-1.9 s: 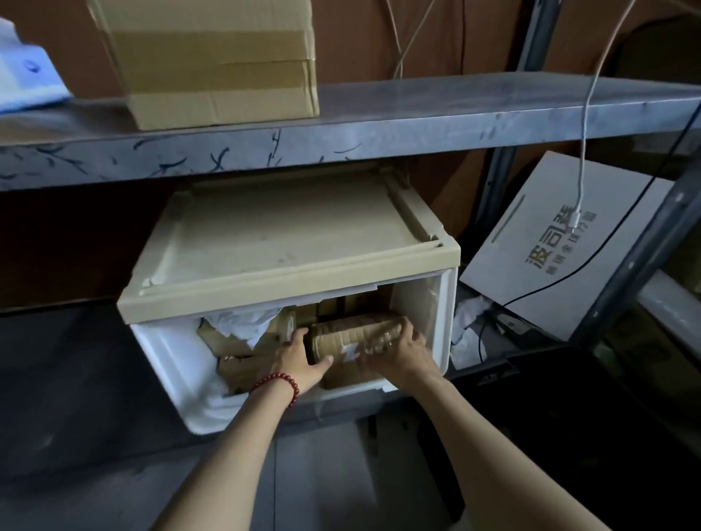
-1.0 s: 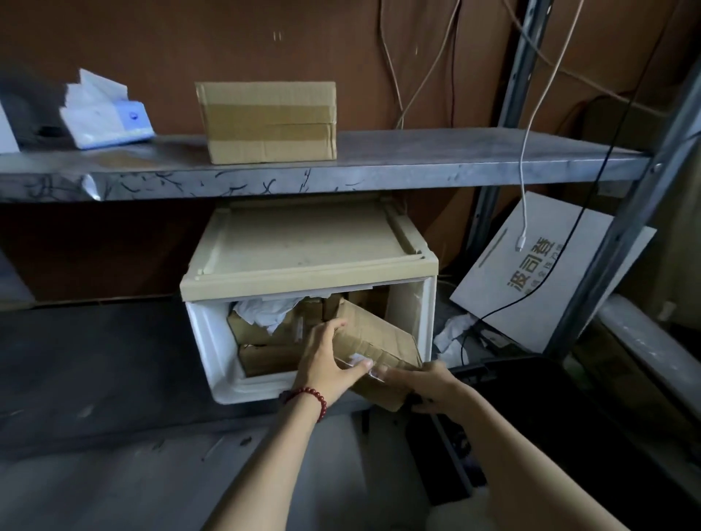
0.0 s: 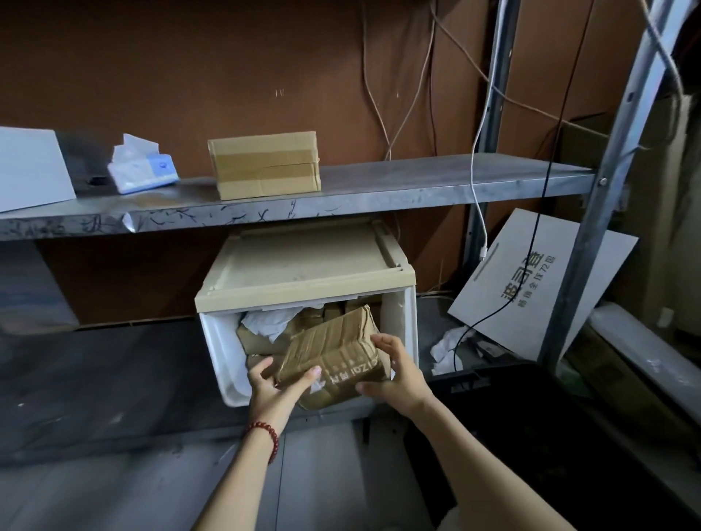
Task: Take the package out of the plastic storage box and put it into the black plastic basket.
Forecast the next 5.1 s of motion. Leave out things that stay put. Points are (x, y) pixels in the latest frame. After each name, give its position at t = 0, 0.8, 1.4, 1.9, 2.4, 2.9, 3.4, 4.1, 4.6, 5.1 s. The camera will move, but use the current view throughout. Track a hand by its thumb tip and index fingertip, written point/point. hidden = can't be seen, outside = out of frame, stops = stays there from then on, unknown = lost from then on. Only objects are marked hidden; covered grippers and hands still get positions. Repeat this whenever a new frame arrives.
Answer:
worn brown cardboard parcel: (332, 357) (333, 360) (365, 367) (492, 395) (527, 466) (475, 451) (453, 434) (450, 425) (449, 420) (448, 415)
left hand: (323, 372)/(276, 358) (318, 364)/(272, 334) (346, 360)/(319, 343) (481, 391)/(455, 348) (515, 452)/(494, 407) (487, 434)/(472, 394) (461, 426)/(438, 401) (424, 419)/(404, 389) (332, 369)/(307, 333) (251, 394)/(223, 368)
right hand: (357, 389)/(371, 340) (371, 338)/(378, 348) (411, 352)/(411, 349) (534, 403)/(554, 394) (573, 473)/(614, 469) (504, 472)/(524, 470) (480, 456)/(494, 453) (459, 425)/(472, 403) (355, 358)/(371, 329) (313, 392)/(335, 351)

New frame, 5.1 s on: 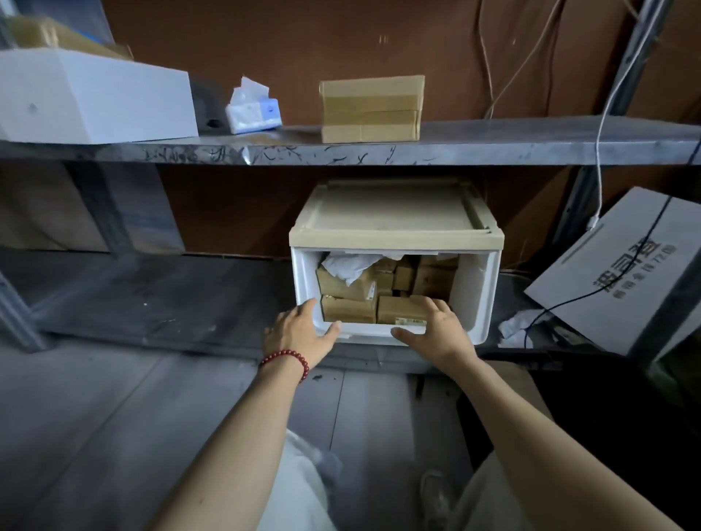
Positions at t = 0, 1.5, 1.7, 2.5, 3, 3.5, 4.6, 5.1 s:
crumpled white plastic mailer: (348, 266) (348, 266) (352, 271) (364, 281) (363, 285) (370, 290) (397, 282) (392, 279)
left hand: (336, 318)/(313, 293) (355, 276)/(339, 254) (352, 285)/(339, 256) (359, 262)/(336, 264) (360, 275)/(338, 260) (366, 285)/(341, 271) (398, 297)/(390, 284) (378, 270)/(370, 269)
right hand: (392, 327)/(414, 296) (364, 275)/(380, 271) (357, 266)/(368, 267) (377, 286)/(382, 278) (370, 285)/(379, 282) (387, 294)/(390, 288) (424, 283)/(425, 278) (412, 277)/(422, 277)

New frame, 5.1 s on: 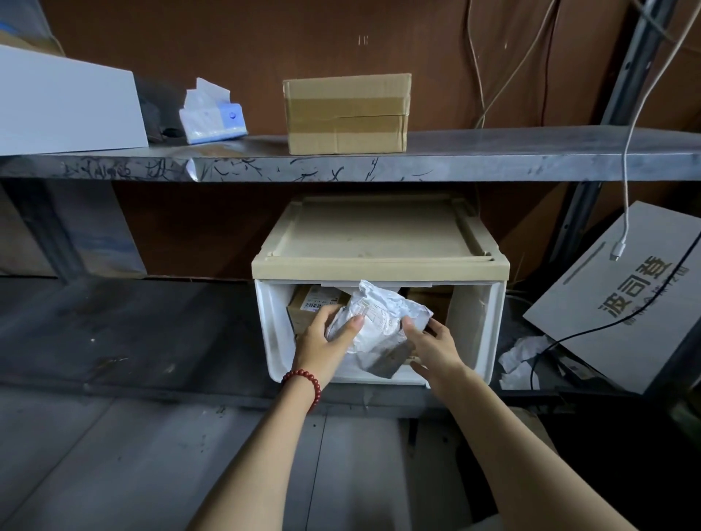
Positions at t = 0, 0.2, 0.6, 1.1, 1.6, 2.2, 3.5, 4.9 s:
crumpled white plastic mailer: (378, 326) (372, 327) (384, 332) (515, 354) (582, 434) (535, 437) (536, 427) (536, 427)
left hand: (360, 313)/(350, 310) (347, 312)/(338, 316) (367, 323)/(346, 320) (496, 349)/(463, 325) (571, 430)/(554, 392) (527, 425)/(534, 401) (385, 340)/(370, 305) (346, 304)/(327, 293)
right hand: (402, 318)/(415, 315) (394, 313)/(393, 323) (414, 321)/(417, 330) (550, 346)/(551, 350) (611, 436)/(625, 435) (538, 452)/(557, 439) (423, 331)/(439, 300) (377, 300)/(392, 302)

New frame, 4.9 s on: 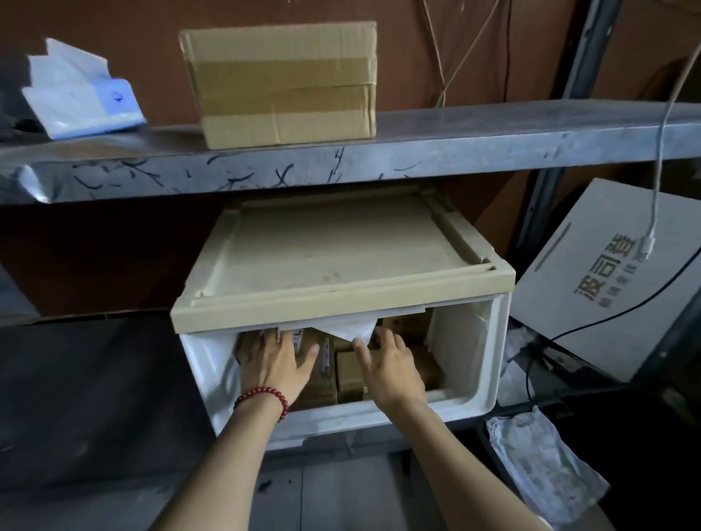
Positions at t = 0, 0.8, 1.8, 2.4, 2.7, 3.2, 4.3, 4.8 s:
white padded envelope: (345, 327) (345, 338) (366, 392) (397, 441) (372, 479) (370, 517) (375, 483) (402, 465)
left hand: (315, 342)/(287, 327) (327, 355)/(288, 327) (385, 421)/(278, 366) (369, 470)/(286, 398) (334, 467)/(243, 420) (331, 488)/(259, 452) (359, 457)/(298, 410) (282, 406)/(308, 451)
right hand: (356, 335)/(373, 330) (351, 346)/(378, 323) (418, 452)/(424, 421) (475, 438)/(500, 408) (455, 506)/(473, 440) outside/(434, 466) (425, 480)/(443, 424) (475, 396)/(444, 417)

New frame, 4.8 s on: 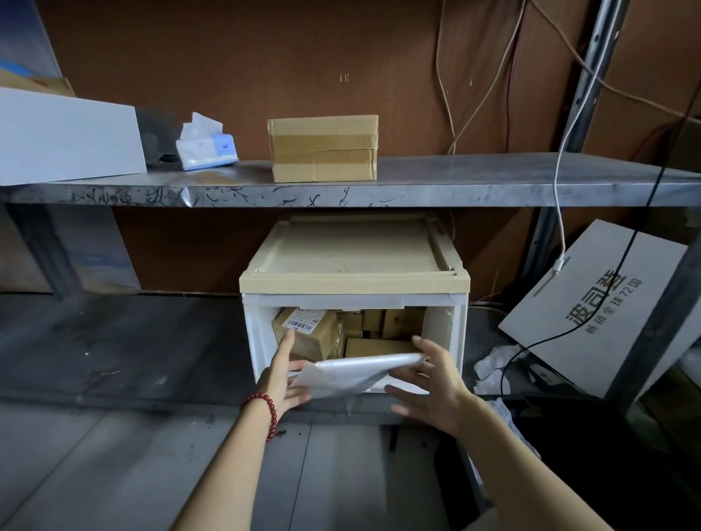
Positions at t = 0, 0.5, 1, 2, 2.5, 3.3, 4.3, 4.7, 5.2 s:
white padded envelope: (359, 374) (350, 394) (351, 377) (469, 360) (599, 459) outside outside outside hidden
left hand: (295, 328)/(307, 363) (327, 358)/(310, 360) (321, 363)/(307, 364) (439, 354)/(415, 346) (542, 416)/(487, 373) outside outside/(533, 504) (417, 360)/(398, 338) (274, 368)/(261, 352)
right hand: (407, 339)/(394, 358) (393, 344)/(402, 363) (378, 373)/(393, 379) (499, 368)/(508, 373) (621, 457)/(632, 440) outside outside (487, 370)/(510, 357) (343, 353)/(367, 334)

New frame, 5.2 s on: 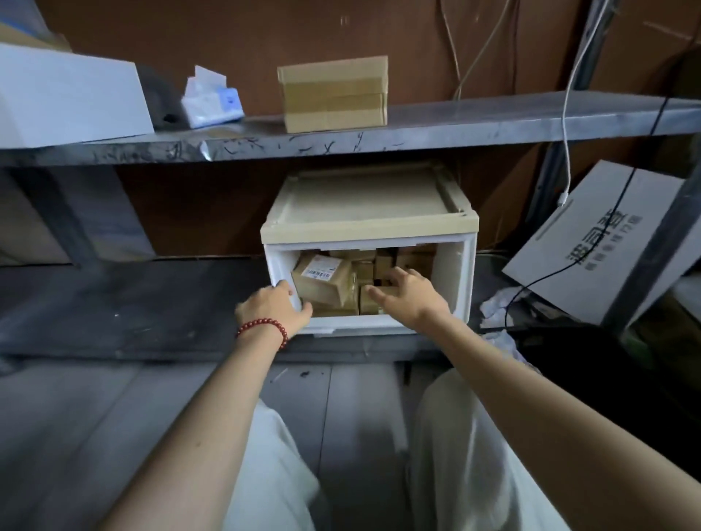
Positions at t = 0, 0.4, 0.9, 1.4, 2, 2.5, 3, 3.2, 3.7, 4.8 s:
small taped box with barcode label: (323, 278) (323, 278) (323, 278) (329, 279) (350, 301) (392, 297) (390, 284) (391, 294) (382, 296) (410, 296)
left hand: (305, 303)/(291, 291) (335, 300)/(321, 283) (343, 276)/(333, 262) (329, 272)/(309, 261) (348, 284)/(320, 266) (381, 283)/(366, 261) (398, 291)/(359, 272) (387, 274)/(355, 273) (364, 261)/(353, 267) (404, 287)/(374, 273)
right hand: (368, 285)/(387, 271) (376, 287)/(386, 283) (356, 279)/(366, 271) (340, 281)/(347, 279) (366, 288)/(374, 293) (424, 281)/(416, 296) (412, 285)/(427, 271) (429, 269)/(422, 268) (432, 277)/(416, 277) (430, 282)/(452, 290)

